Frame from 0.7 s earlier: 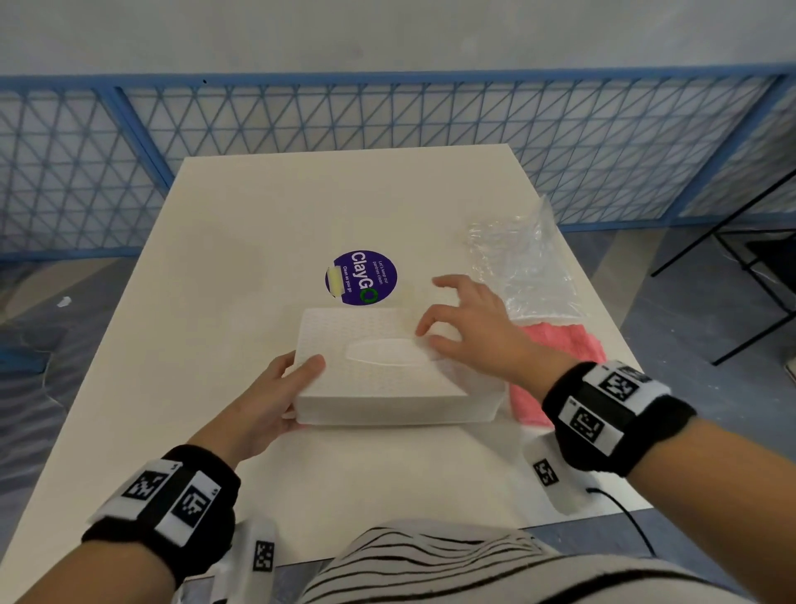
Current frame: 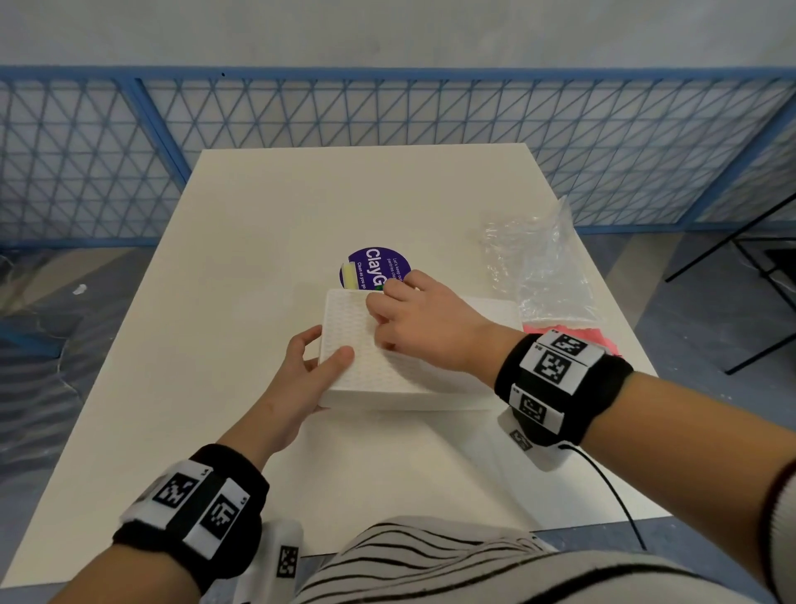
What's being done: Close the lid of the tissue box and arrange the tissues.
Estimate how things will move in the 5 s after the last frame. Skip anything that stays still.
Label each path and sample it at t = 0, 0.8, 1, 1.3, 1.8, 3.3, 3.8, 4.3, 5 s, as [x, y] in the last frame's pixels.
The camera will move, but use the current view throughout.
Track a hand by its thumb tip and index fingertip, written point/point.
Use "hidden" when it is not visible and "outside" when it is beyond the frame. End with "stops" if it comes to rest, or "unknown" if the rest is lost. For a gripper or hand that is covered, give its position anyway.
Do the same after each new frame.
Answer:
left hand: [353, 348]/[329, 326] [359, 344]/[331, 324] [354, 343]/[331, 328] [347, 346]/[329, 337] [349, 351]/[323, 351] [387, 343]/[382, 326] [369, 354]/[371, 351] [376, 340]/[373, 340] [393, 335]/[378, 343]
right hand: [410, 336]/[408, 346] [418, 330]/[414, 337] [409, 323]/[415, 331] [416, 326]/[418, 329] [424, 354]/[418, 338] [441, 355]/[456, 347] [427, 352]/[399, 318] [414, 353]/[414, 345] [411, 342]/[439, 357]

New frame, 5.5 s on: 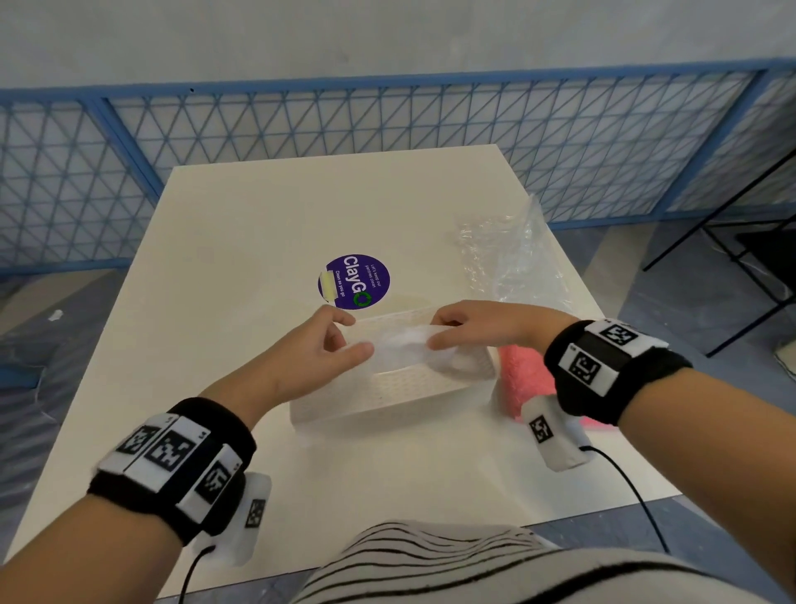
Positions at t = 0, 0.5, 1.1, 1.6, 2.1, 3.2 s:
white plastic tissue box: [392, 366] [392, 366] [392, 366] [392, 366] [390, 359] [384, 312]
white tissue sheet: [398, 345] [389, 344] [395, 347] [392, 346] [391, 340] [383, 286]
left hand: [368, 345]/[357, 323] [326, 342]/[332, 331] [342, 363]/[325, 374] [343, 365]/[342, 351] [305, 390]/[301, 365] [305, 335]/[306, 325]
right hand: [426, 344]/[432, 346] [426, 325]/[427, 320] [437, 356]/[432, 347] [438, 355]/[441, 345] [474, 354]/[475, 332] [455, 314]/[467, 287]

